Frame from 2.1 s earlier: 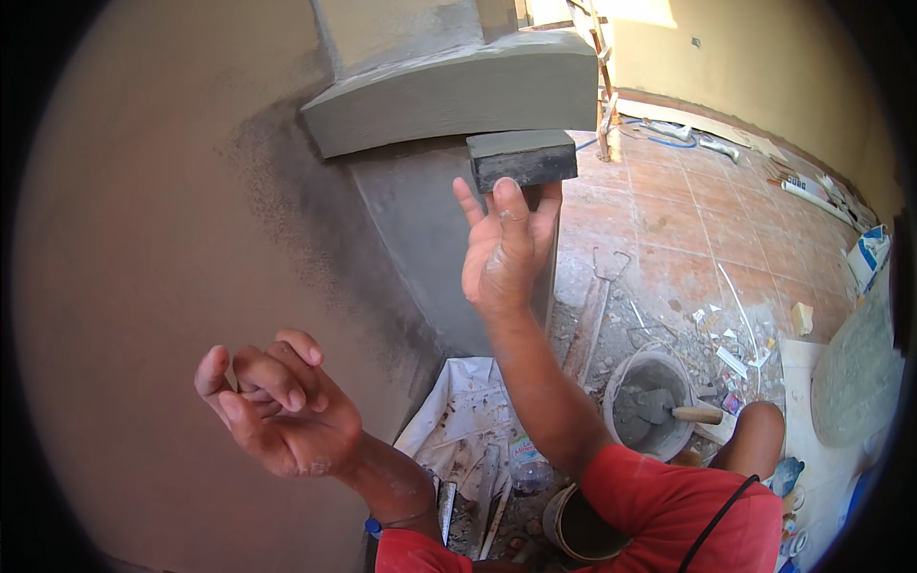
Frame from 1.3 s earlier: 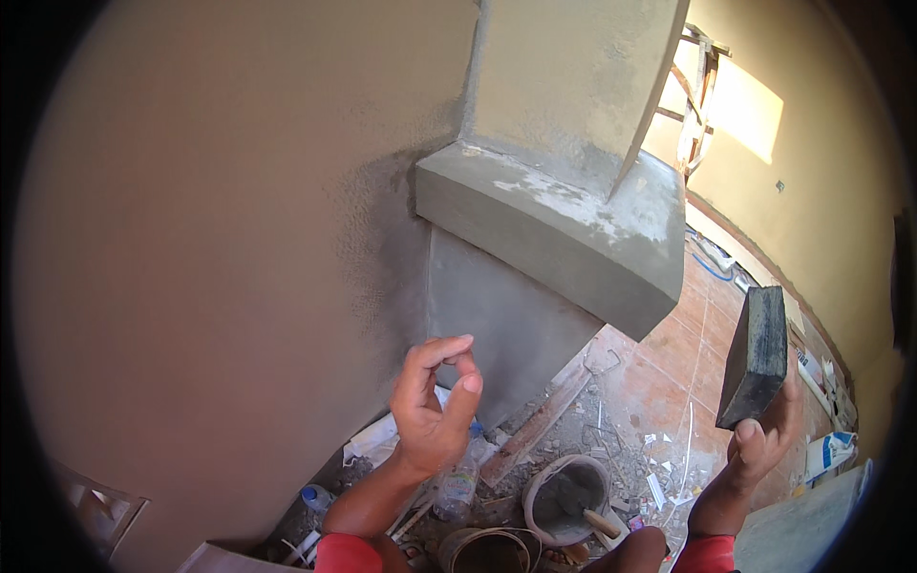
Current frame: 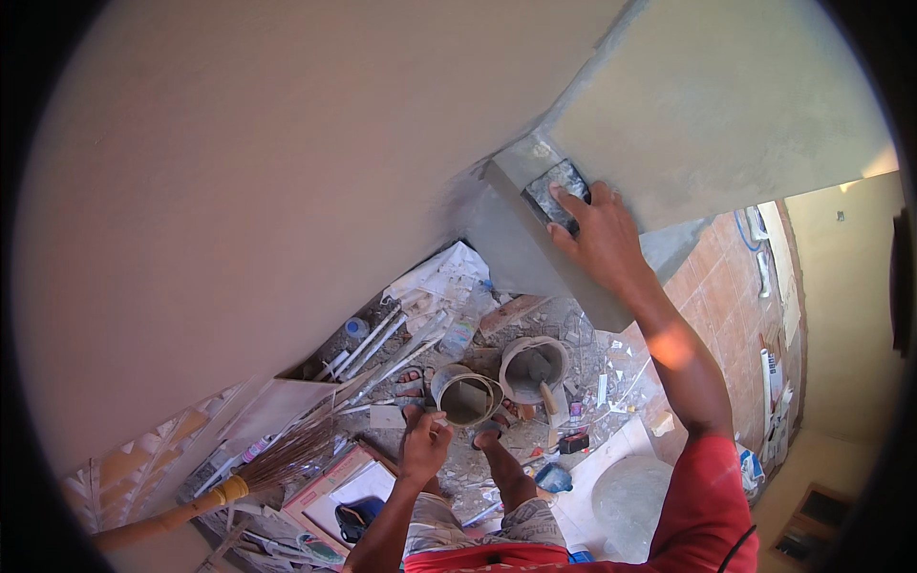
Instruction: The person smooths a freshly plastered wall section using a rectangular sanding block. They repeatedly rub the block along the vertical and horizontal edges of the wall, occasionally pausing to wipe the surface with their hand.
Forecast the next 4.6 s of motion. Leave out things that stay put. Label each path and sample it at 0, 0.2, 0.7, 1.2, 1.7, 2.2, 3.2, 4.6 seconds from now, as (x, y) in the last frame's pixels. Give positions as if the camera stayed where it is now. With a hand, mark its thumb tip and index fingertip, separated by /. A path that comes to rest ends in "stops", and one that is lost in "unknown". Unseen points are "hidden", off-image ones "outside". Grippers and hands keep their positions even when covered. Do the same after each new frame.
dark rectangular sanding block: (557, 195) (596, 244) (689, 334) (682, 353) (630, 285) (613, 278) (480, 415) (551, 410)
left hand: (449, 429)/(440, 415) (459, 419)/(449, 405) (546, 286)/(510, 233) (574, 249)/(533, 203) (496, 372)/(456, 342) (420, 429)/(392, 403) (466, 457)/(454, 445) (371, 428)/(363, 412)
right hand: (561, 228)/(559, 187) (597, 284)/(597, 241) (686, 365)/(698, 327) (678, 382)/(691, 345) (624, 319)/(629, 281) (598, 300)/(613, 263) (484, 430)/(485, 411) (530, 434)/(549, 411)

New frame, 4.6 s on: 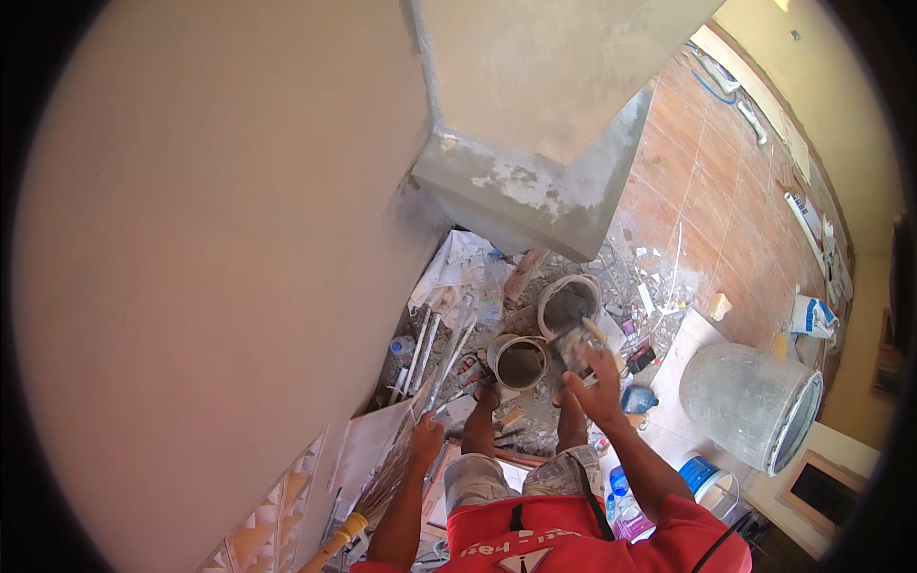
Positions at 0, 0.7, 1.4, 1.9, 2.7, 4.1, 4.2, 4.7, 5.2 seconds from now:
dark rectangular sanding block: (577, 348) (562, 210) (617, 185) (614, 204) (540, 211) (534, 210) (513, 205) (566, 225) (597, 208)
left hand: (443, 424)/(433, 413) (430, 426)/(423, 417) (435, 411)/(428, 403) (440, 411)/(435, 405) (423, 408)/(418, 401) (416, 406)/(413, 399) (414, 404)/(411, 397) (413, 402)/(411, 395) (422, 401)/(419, 394)
right hand: (567, 376)/(576, 349) (564, 240)/(565, 206) (607, 208)/(613, 179) (603, 223)/(615, 192) (534, 237)/(544, 208) (520, 230)/(537, 200) (504, 232)/(520, 203) (565, 247)/(576, 216) (597, 234)/(596, 204)

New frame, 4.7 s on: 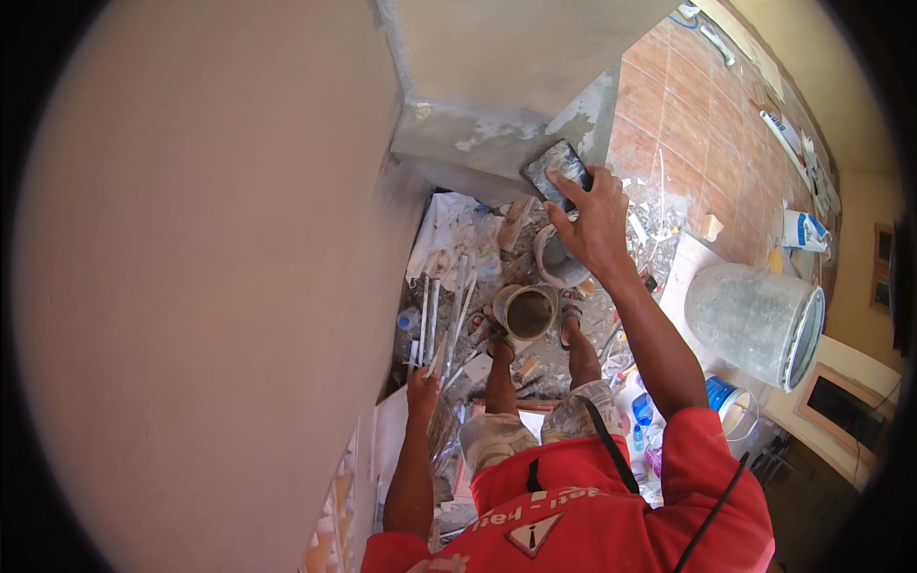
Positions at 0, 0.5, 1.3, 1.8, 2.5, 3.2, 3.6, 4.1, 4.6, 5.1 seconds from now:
dark rectangular sanding block: (559, 175) (586, 152) (610, 126) (591, 154) (602, 134) (577, 153) (567, 174) (577, 143) (601, 132) (597, 152)
left hand: (434, 375)/(429, 367) (442, 372)/(437, 365) (465, 363)/(458, 354) (464, 361)/(456, 354) (471, 362)/(462, 355) (465, 365)/(456, 359) (466, 363)/(458, 357) (474, 362)/(465, 356) (482, 357)/(474, 352) (551, 249)/(512, 239)
right hand: (562, 197)/(567, 164) (591, 179)/(585, 149) (611, 159)/(601, 130) (600, 169)/(584, 140) (603, 164)/(594, 134) (589, 177)/(579, 147) (585, 203)/(568, 175) (587, 180)/(573, 150) (604, 154)/(592, 124) (611, 177)/(596, 151)

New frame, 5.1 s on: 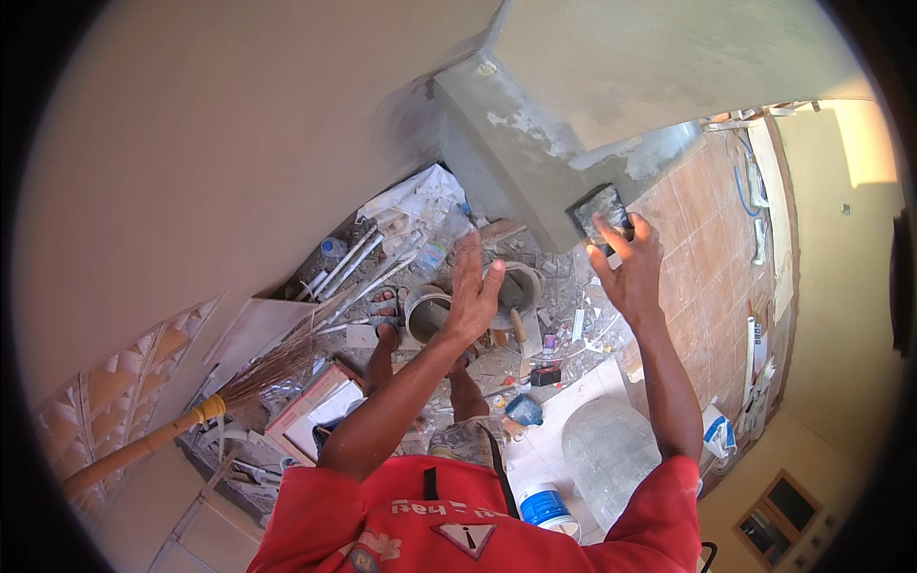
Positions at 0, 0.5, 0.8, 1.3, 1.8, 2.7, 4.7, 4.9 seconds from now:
dark rectangular sanding block: (600, 218) (597, 206) (587, 188) (641, 176) (635, 241) (525, 140) (521, 155) (526, 138)
left hand: (498, 265)/(472, 236) (560, 258)/(527, 223) unknown
right hand: (596, 247)/(600, 216) (591, 232)/(594, 200) (584, 215)/(587, 183) (617, 202)/(625, 170) (669, 249)/(648, 223) (497, 156)/(529, 127) (497, 161)/(523, 142) (499, 152)/(527, 130)

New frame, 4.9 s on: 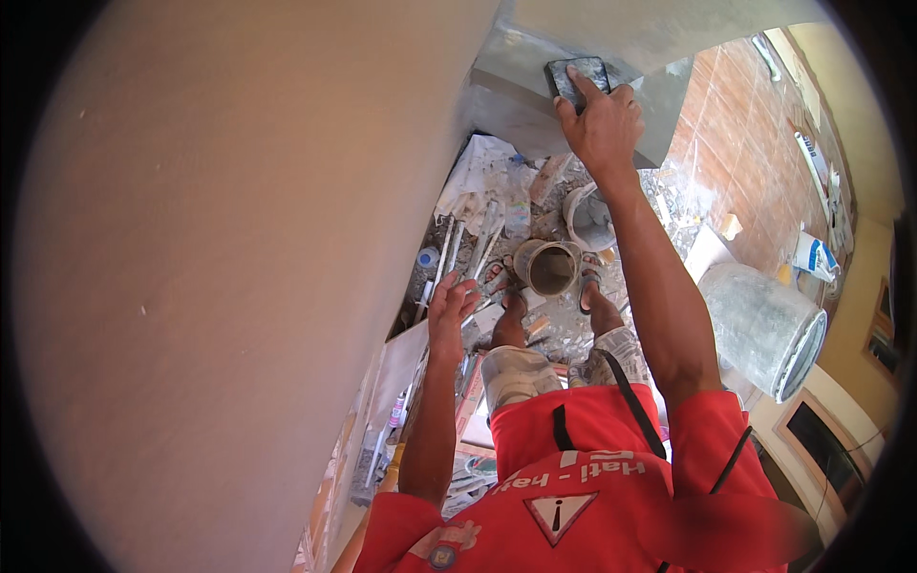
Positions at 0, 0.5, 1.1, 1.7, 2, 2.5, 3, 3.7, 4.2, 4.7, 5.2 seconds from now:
dark rectangular sanding block: (577, 83) (586, 93) (536, 59) (527, 60) (570, 77) (503, 52) (578, 79) (566, 80) (503, 50) (514, 52) (589, 92)
right hand: (562, 106)/(573, 76) (560, 105)/(574, 78) (511, 81)/(536, 52) (531, 80)/(509, 43) (561, 104)/(559, 55) (503, 79)/(502, 38) (569, 111)/(576, 65) (566, 111)/(565, 63) (504, 79)/(501, 38) (515, 81)/(515, 37) (587, 124)/(587, 78)

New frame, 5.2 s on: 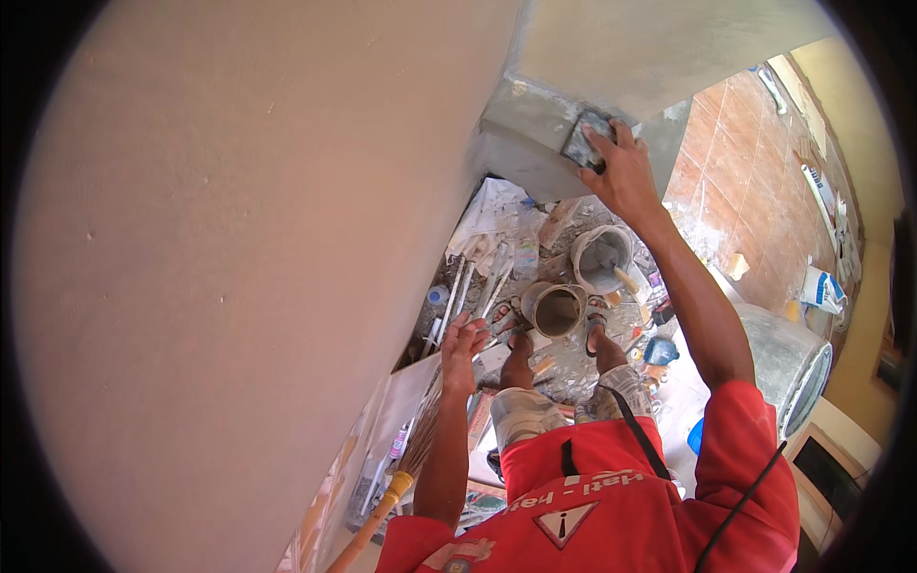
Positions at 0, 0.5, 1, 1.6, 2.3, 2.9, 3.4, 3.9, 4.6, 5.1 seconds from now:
dark rectangular sanding block: (590, 140) (551, 130) (691, 197) (618, 253) (527, 187) (544, 167) (507, 164) (546, 168) (483, 144) (510, 152)
left hand: (468, 325)/(465, 313) (474, 325)/(468, 312) (551, 306)/(538, 285) (616, 287)/(579, 250) (528, 183)/(487, 182) (550, 156)/(514, 166) (496, 156)/(480, 169) (534, 159)/(521, 174) (460, 130)/(466, 146) (497, 139)/(491, 155)
right hand: (588, 172)/(589, 127) (552, 164)/(551, 122) (711, 200)/(686, 182) (650, 234)/(619, 246) (653, 271)/(635, 268) (653, 291)/(642, 285) (661, 282)/(652, 277) (657, 292)/(646, 286) stops

